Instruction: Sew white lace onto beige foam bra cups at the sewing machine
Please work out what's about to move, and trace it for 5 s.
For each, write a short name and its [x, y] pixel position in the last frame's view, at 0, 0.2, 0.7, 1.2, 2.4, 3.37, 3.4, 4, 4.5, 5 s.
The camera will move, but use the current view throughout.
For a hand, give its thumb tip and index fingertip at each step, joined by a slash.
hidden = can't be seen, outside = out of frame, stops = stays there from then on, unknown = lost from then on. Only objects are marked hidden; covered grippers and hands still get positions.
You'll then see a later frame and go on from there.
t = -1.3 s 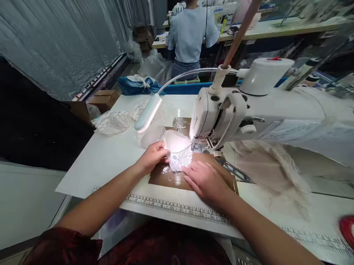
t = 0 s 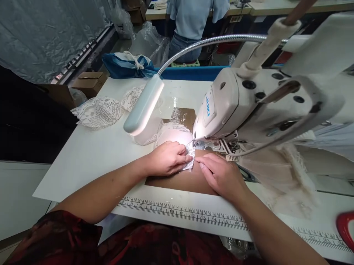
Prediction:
beige foam bra cup with white lace: [176, 144] [177, 143] [177, 143] [177, 143] [176, 143] [175, 142] [175, 141] [175, 137] [175, 133] [173, 132]
left hand: [187, 165]/[192, 158] [188, 168]/[193, 162] [189, 170]/[194, 158] [187, 163]/[183, 164] [187, 169]/[185, 169] [190, 162]/[192, 158] [190, 162]/[192, 158] [190, 158]/[194, 150] [188, 153]/[193, 149] [185, 149]/[191, 145]
right hand: [203, 164]/[196, 160] [203, 164]/[195, 160] [204, 169]/[194, 166] [204, 171]/[194, 168] [198, 178]/[190, 175] [200, 174]/[192, 170] [200, 174]/[192, 170] [203, 169]/[194, 165] [208, 160]/[195, 151] [207, 159]/[194, 151]

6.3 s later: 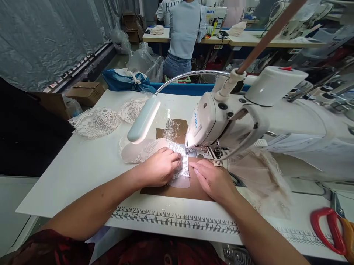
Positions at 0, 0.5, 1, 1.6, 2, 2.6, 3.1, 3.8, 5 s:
beige foam bra cup with white lace: [168, 156] [165, 153] [166, 150] [166, 143] [166, 142] [169, 173] [174, 191] [174, 197] [176, 204]
small dark thread snips: [235, 179] [235, 179] [235, 179] [235, 179] [235, 179] [218, 165] [219, 166] [197, 170] [193, 177]
left hand: [174, 169]/[183, 165] [179, 170]/[188, 162] [179, 168]/[188, 161] [176, 157]/[184, 150] [179, 156]/[181, 148] [176, 187]/[178, 190] [175, 176]/[179, 155] [183, 179]/[180, 177] unknown
right hand: [199, 169]/[190, 164] [198, 172]/[187, 165] [194, 176]/[187, 173] [191, 168]/[185, 161] [190, 168]/[184, 160] [227, 175]/[218, 165] [222, 171]/[215, 165] [187, 170]/[188, 177] [187, 180]/[185, 177]

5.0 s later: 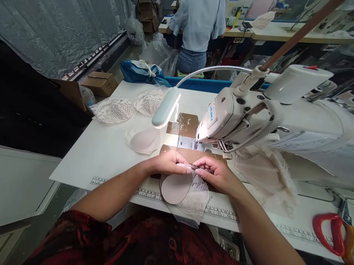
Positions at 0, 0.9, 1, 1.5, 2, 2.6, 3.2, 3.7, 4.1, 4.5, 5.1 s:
beige foam bra cup with white lace: [183, 188] [182, 191] [182, 190] [183, 175] [183, 165] [183, 160] [179, 151] [178, 147] [179, 143] [178, 145] [173, 185]
small dark thread snips: [200, 168] [198, 164] [199, 163] [209, 161] [200, 168] [200, 164] [199, 166] [197, 168] [197, 165] [202, 161] [203, 168]
right hand: [195, 170]/[193, 168] [195, 164]/[196, 166] [196, 165]/[196, 164] [202, 160]/[205, 164] [205, 169]/[193, 158] [206, 166]/[196, 158] [205, 168]/[195, 155] [203, 168]/[194, 160] [203, 166]/[194, 153] [204, 163]/[195, 152] [194, 167]/[189, 156]

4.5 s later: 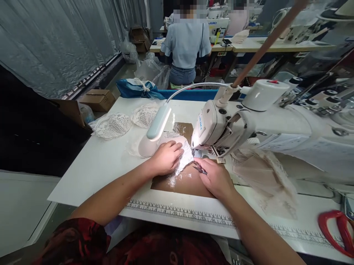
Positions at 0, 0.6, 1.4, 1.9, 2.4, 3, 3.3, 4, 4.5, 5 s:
beige foam bra cup with white lace: [176, 153] [173, 195] [182, 187] [183, 198] [184, 192] [178, 201] [179, 202] [178, 199] [193, 203] [191, 198]
beige foam bra cup with white lace: [144, 147] [144, 147] [144, 147] [144, 147] [144, 147] [144, 147] [144, 147] [157, 164] [160, 177] [163, 188]
small dark thread snips: [200, 168] [200, 173] [203, 195] [193, 178] [206, 179] [194, 180] [189, 179] [185, 201] [184, 170] [187, 166]
left hand: [180, 160]/[184, 153] [181, 178]/[182, 176] [174, 175]/[175, 182] [182, 178]/[187, 172] [169, 191]/[166, 186] [185, 181]/[187, 181] [186, 182]/[187, 183] [162, 154]/[162, 148] [166, 156]/[165, 158] [177, 172]/[176, 173]
right hand: [203, 170]/[192, 159] [192, 175]/[187, 163] [199, 185]/[193, 188] [186, 180]/[186, 170] [197, 178]/[198, 180] [196, 176]/[188, 174] [189, 181]/[185, 180] [194, 197]/[187, 201] [177, 172]/[178, 172] [178, 168]/[177, 164]

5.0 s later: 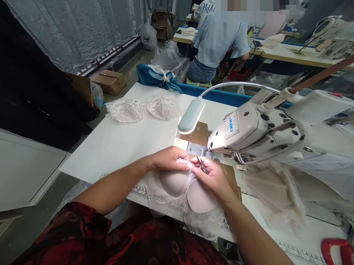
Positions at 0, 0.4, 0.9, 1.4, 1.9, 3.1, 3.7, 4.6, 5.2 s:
beige foam bra cup with white lace: [202, 197] [204, 197] [203, 197] [206, 201] [208, 204] [207, 205] [208, 206] [204, 208] [158, 137]
beige foam bra cup with white lace: [173, 181] [174, 181] [175, 182] [176, 180] [181, 180] [178, 184] [179, 186] [170, 197] [136, 140]
small dark thread snips: [202, 165] [199, 167] [196, 170] [199, 167] [201, 164] [197, 167] [197, 167] [225, 201] [179, 139]
left hand: [191, 169]/[188, 169] [192, 168]/[191, 169] [189, 171]/[190, 172] [181, 166]/[185, 162] [191, 168]/[187, 168] [193, 168]/[186, 173] [195, 171]/[181, 172] [177, 176]/[177, 173] [135, 137]/[133, 138]

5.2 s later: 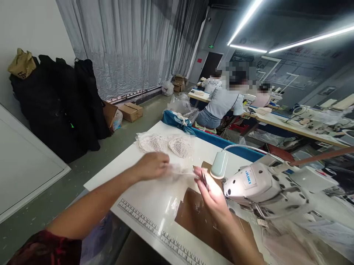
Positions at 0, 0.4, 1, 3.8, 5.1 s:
beige foam bra cup with white lace: [169, 172] hidden hidden [177, 229] [179, 241]
small dark thread snips: [204, 180] [189, 173] outside outside [199, 241]
left hand: [166, 169]/[164, 169] [162, 152]/[163, 146] [190, 202]/[190, 193] [190, 215]/[188, 198] outside/[187, 248]
right hand: [198, 181]/[193, 170] [190, 172]/[185, 165] outside outside [202, 244]/[201, 255]

